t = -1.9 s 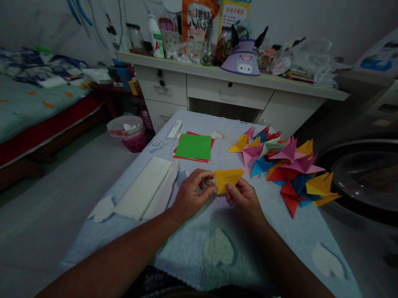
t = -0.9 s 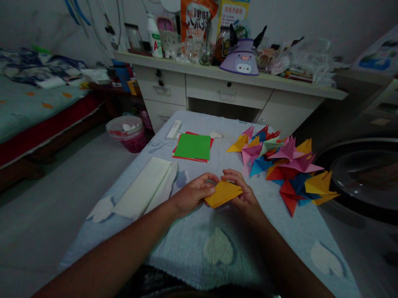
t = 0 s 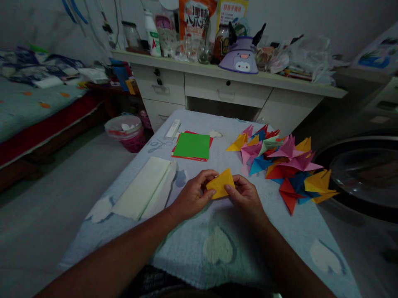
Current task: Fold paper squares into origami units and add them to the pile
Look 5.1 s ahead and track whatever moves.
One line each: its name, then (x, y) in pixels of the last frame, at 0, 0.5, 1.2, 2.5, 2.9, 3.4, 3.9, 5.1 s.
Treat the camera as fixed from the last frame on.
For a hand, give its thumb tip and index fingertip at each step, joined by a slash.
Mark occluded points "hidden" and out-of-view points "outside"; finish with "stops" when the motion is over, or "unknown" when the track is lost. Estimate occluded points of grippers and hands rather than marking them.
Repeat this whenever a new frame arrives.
yellow folded origami paper: (221, 185) (221, 183) (212, 169) (215, 180) (216, 182) (216, 180) (219, 185) (216, 184)
left hand: (213, 192)/(218, 177) (212, 190)/(215, 187) (211, 181)/(212, 173) (209, 185)/(216, 178) (210, 187)/(216, 176) (214, 188)/(215, 178) (217, 191)/(218, 185) (211, 189)/(213, 182)
right hand: (226, 186)/(225, 184) (225, 186)/(226, 180) (231, 188)/(231, 172) (225, 191)/(221, 177) (225, 191)/(220, 182) (224, 190)/(221, 189) (219, 191)/(219, 192) (225, 190)/(225, 176)

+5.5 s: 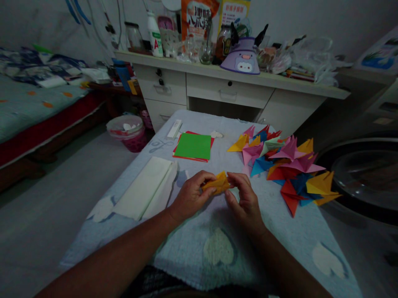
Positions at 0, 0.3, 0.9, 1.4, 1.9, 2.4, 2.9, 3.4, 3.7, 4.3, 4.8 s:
yellow folded origami paper: (218, 184) (218, 182) (213, 172) (211, 173) (212, 174) (212, 176) (212, 178) (215, 181) (214, 182) (210, 194) (212, 195)
left hand: (213, 189)/(215, 182) (212, 188)/(216, 181) (212, 182)/(212, 178) (213, 179)/(212, 171) (215, 183)/(212, 175) (215, 186)/(209, 182) (213, 189)/(212, 187) (217, 193)/(217, 192) (216, 192)/(214, 182) (215, 187)/(213, 188) (212, 182)/(212, 186)
right hand: (228, 192)/(227, 176) (228, 193)/(225, 177) (232, 192)/(231, 175) (228, 195)/(226, 175) (227, 195)/(226, 175) (226, 196)/(223, 175) (224, 197)/(218, 181) (223, 194)/(220, 189) (222, 192)/(221, 194) (217, 195)/(216, 201) (218, 195)/(217, 200)

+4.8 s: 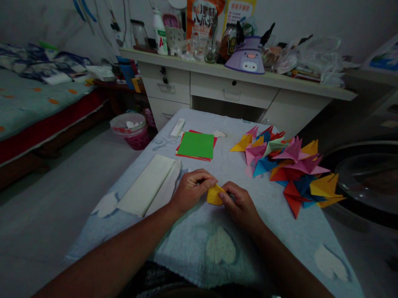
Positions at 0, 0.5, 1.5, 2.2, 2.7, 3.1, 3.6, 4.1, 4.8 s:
yellow folded origami paper: (215, 195) (227, 186) (219, 189) stops
left hand: (215, 181)/(216, 185) (218, 187)/(217, 182) (218, 184)/(215, 177) (207, 194)/(216, 189) (209, 195)/(216, 189) (212, 186)/(210, 188) (213, 185)/(215, 187) (214, 187)/(211, 182) (217, 187)/(215, 184)
right hand: (221, 194)/(220, 200) (234, 182)/(235, 184) (229, 188)/(229, 181) (227, 196)/(220, 190) (225, 190)/(221, 190) (225, 185)/(224, 187) (224, 186)/(223, 186) stops

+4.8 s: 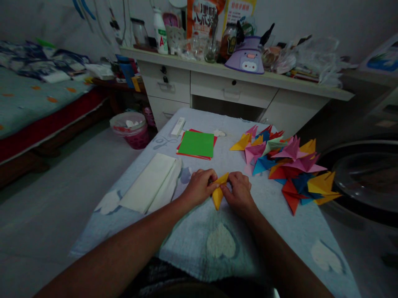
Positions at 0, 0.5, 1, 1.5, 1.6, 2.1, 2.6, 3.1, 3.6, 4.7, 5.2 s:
yellow folded origami paper: (218, 190) (222, 182) (223, 179) (219, 183) (221, 183) (221, 188) (217, 190) stops
left hand: (217, 185)/(215, 182) (216, 175)/(216, 170) (226, 185)/(224, 177) (219, 178)/(218, 171) (220, 179)/(218, 171) (217, 182)/(219, 179) (212, 185)/(217, 184) (212, 186)/(217, 187) (213, 184)/(217, 186) (214, 185)/(214, 185) (212, 185)/(210, 179)
right hand: (223, 185)/(224, 182) (228, 181)/(229, 183) (225, 186)/(225, 184) (229, 183)/(230, 177) (229, 182)/(231, 177) (226, 183)/(227, 183) (227, 190)/(221, 187) (227, 198)/(218, 188) (223, 192)/(218, 189) (221, 186)/(223, 186) (224, 186)/(224, 181)

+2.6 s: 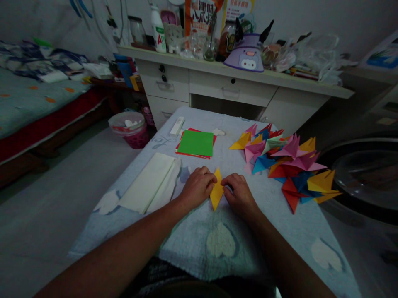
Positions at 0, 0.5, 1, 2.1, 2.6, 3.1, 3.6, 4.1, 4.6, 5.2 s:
left hand: (212, 184)/(217, 183) (212, 185)/(217, 186) (213, 183)/(217, 186) (213, 184)/(214, 184) (212, 184)/(210, 178) (213, 185)/(212, 181) (218, 181)/(217, 174) (218, 180)/(221, 170) (220, 184)/(222, 173) (224, 188)/(227, 178)
right hand: (226, 189)/(221, 186) (226, 197)/(217, 187) (222, 191)/(218, 188) (221, 185)/(222, 185) (224, 185)/(224, 180) (221, 186)/(223, 180) (225, 180)/(227, 187) (231, 178)/(228, 179) (230, 182)/(231, 179) (229, 182)/(232, 180)

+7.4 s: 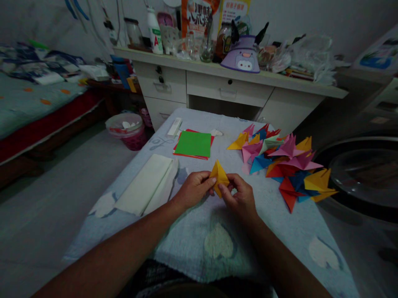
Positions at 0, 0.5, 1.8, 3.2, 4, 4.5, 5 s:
yellow folded origami paper: (219, 179) (223, 180) (219, 186) (218, 179) (215, 193) (212, 190) (210, 191)
left hand: (217, 179)/(219, 185) (219, 188)/(224, 187) (220, 191)/(220, 174) (215, 182)/(209, 175) (222, 190)/(217, 178) (213, 189)/(216, 173) (210, 187)/(205, 173)
right hand: (222, 185)/(222, 181) (224, 183)/(224, 182) (221, 186)/(220, 186) (234, 177)/(235, 180) (220, 187)/(222, 192) (221, 189)/(221, 191) (217, 192)/(211, 184)

